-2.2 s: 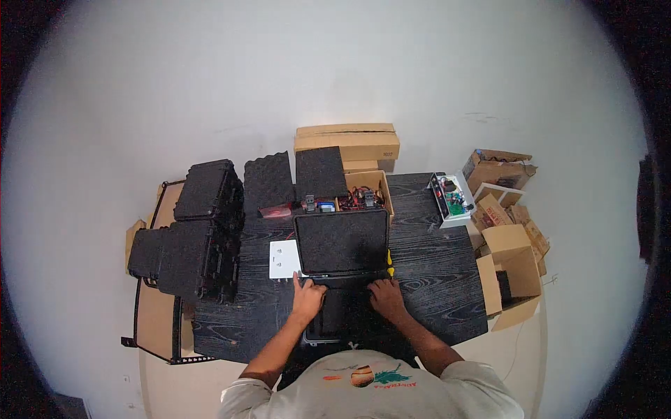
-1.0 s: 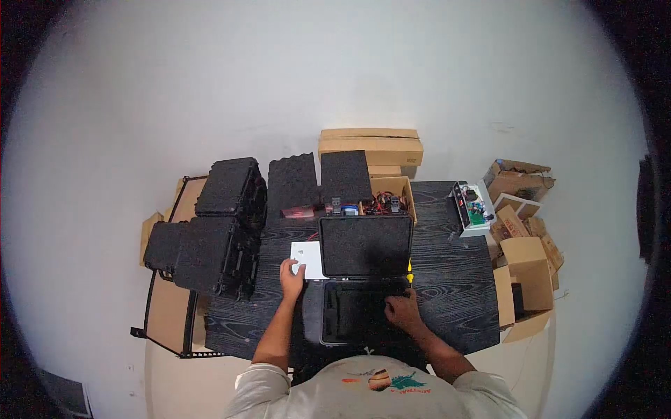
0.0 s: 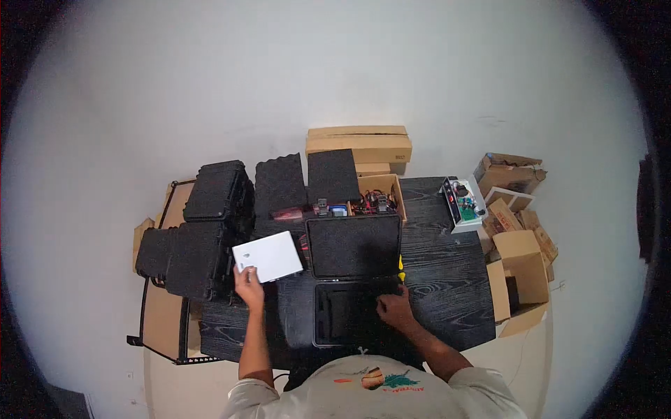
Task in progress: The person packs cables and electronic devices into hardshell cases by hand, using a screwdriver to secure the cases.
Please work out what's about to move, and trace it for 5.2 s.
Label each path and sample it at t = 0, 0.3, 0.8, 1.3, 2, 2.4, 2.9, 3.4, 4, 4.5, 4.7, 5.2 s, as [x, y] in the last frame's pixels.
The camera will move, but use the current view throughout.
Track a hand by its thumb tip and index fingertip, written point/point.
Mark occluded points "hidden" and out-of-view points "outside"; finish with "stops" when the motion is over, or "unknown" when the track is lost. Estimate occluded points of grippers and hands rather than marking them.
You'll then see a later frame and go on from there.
white metal electronic device: [268, 257] [273, 273] [343, 296] [364, 305] [361, 316] [360, 314] [358, 315] [357, 316] [354, 313] stops
black foam-lined hardshell case: [356, 280] [356, 280] [356, 280] [356, 280] [356, 280] [356, 280] [356, 280] [356, 280] [350, 278] [346, 273] stops
left hand: [252, 270]/[249, 268] [253, 284]/[251, 281] [327, 308]/[326, 302] [323, 308]/[324, 296] [327, 312]/[328, 299] [327, 312]/[328, 297] [328, 311]/[327, 297] [329, 309]/[321, 292] [308, 303]/[304, 293] [305, 298]/[300, 287] [306, 300]/[299, 288] [322, 307]/[312, 287]
right hand: [380, 306]/[380, 301] [377, 304]/[379, 295] [343, 336]/[354, 277] [380, 335]/[366, 288] [373, 334]/[354, 300] [371, 337]/[352, 304] [372, 339]/[354, 310] [367, 332]/[358, 306] [375, 313]/[388, 286] [373, 302]/[382, 278] [373, 301]/[381, 278] [372, 303]/[378, 284]

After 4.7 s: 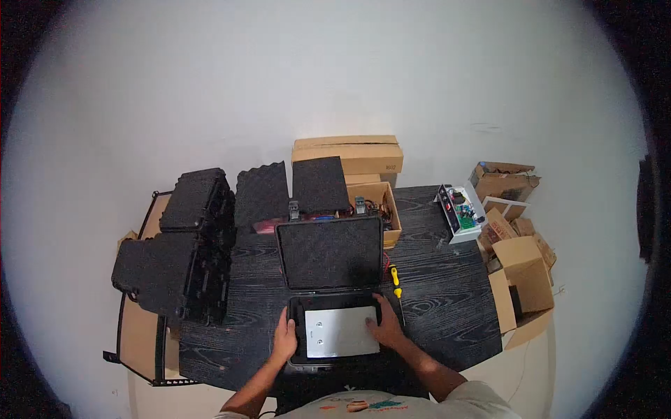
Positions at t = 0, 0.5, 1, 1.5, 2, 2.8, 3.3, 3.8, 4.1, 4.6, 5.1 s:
red and black test lead cable: hidden hidden hidden hidden hidden hidden [381, 194] [410, 279] [417, 270] [395, 230] [408, 233]
left hand: [291, 321]/[284, 308] [309, 329]/[298, 307] [311, 327]/[299, 307] [311, 328]/[299, 309] [314, 329]/[300, 309] [354, 332]/[354, 317] stops
right hand: [368, 321]/[376, 295] [367, 323]/[373, 302] [367, 322]/[370, 306] [364, 324]/[367, 308] [364, 328]/[364, 313] [363, 214]/[360, 206] [378, 195]/[379, 190] [416, 272]/[412, 261] [418, 259]/[417, 258] [385, 233]/[398, 222] [415, 234]/[414, 230]

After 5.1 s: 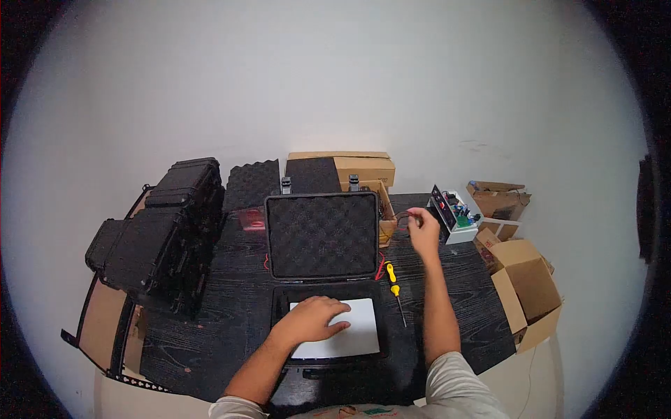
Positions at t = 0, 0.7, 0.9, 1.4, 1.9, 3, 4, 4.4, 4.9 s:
red and black test lead cable: [404, 218] [343, 325] [347, 329] [361, 315] [356, 325] [359, 321] [389, 264] [366, 304] [377, 268]
left hand: [347, 325]/[347, 310] [355, 338]/[354, 276] [351, 336]/[354, 294] [350, 340]/[368, 328] [345, 318]/[356, 301] [333, 295]/[338, 308] [324, 287]/[325, 308] [334, 297]/[339, 314] [336, 297]/[341, 310]
right hand: [411, 218]/[410, 215] [346, 317]/[342, 308] [344, 329]/[341, 321] [384, 246]/[388, 242] [376, 277]/[368, 271] [390, 272]/[386, 251] [442, 244]/[443, 237] [363, 297]/[347, 271] [402, 249]/[395, 242]

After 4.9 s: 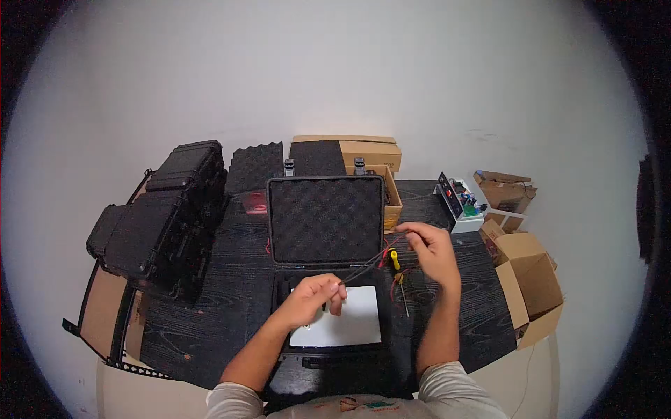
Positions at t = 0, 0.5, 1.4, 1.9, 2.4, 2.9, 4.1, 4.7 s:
red and black test lead cable: [382, 255] [357, 284] [354, 275] [352, 277] [356, 271] [352, 277] [343, 294] [327, 267]
left hand: [338, 284]/[343, 298] [346, 292]/[354, 289] [342, 287]/[354, 292] [336, 281]/[351, 292] [338, 284]/[350, 284] [342, 290]/[353, 294] [327, 309]/[329, 338] [274, 262]/[303, 286]
right hand: [407, 236]/[400, 228] [364, 290]/[356, 275] [362, 268]/[360, 267] [363, 274]/[357, 267] [368, 270]/[368, 263] [364, 273]/[363, 267] [348, 290]/[337, 279] [346, 270]/[338, 262]

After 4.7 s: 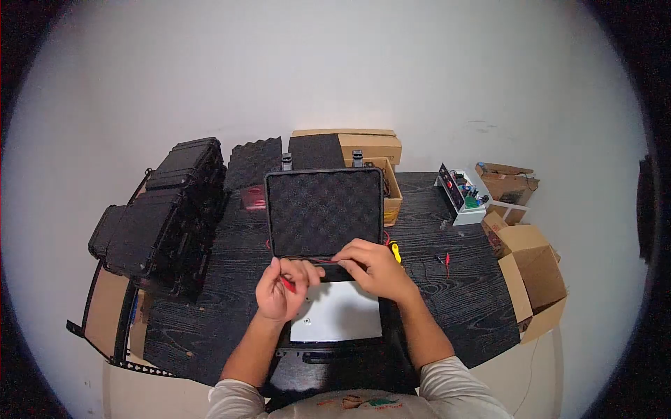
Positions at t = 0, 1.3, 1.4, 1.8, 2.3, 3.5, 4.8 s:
red and black test lead cable: [325, 261] [324, 263] [324, 264] [334, 265] [347, 275] [330, 246] [354, 293]
left hand: [272, 257]/[301, 281] [293, 265]/[318, 297] [295, 267]/[317, 300] [295, 262]/[312, 296] [294, 262]/[308, 299] [180, 243]/[198, 253] [342, 288]/[360, 294]
right hand: [344, 264]/[336, 256] [340, 265]/[335, 256] [337, 270]/[333, 262] [347, 264]/[344, 265] [375, 259]/[377, 278] [471, 223]/[472, 229] [341, 264]/[355, 259]

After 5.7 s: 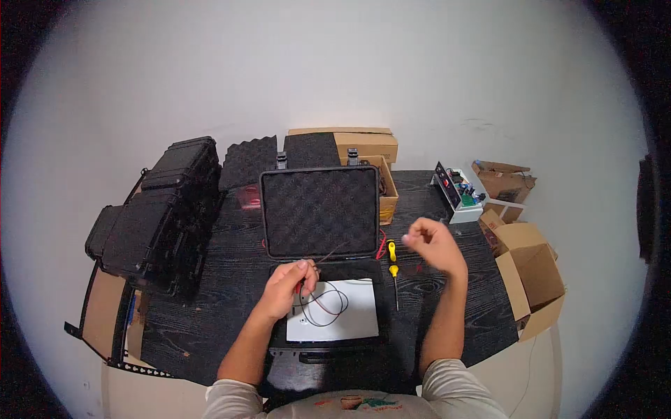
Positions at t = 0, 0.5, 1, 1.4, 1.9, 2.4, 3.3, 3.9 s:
red and black test lead cable: [327, 288] [335, 283] [352, 281] [323, 282] [323, 259] [311, 279] [312, 279] [312, 271]
left hand: [302, 259]/[310, 288] [307, 262]/[322, 291] [315, 280]/[319, 309] [315, 284]/[322, 313] [273, 256]/[308, 277] [293, 252]/[311, 242] [293, 253]/[306, 234] [276, 256]/[311, 287]
right hand: [404, 239]/[413, 243] [371, 254]/[368, 257] [460, 224]/[470, 204] [330, 283]/[318, 267] [335, 262]/[335, 256] [321, 292]/[322, 286] [324, 294]/[326, 287] [331, 273]/[331, 273]

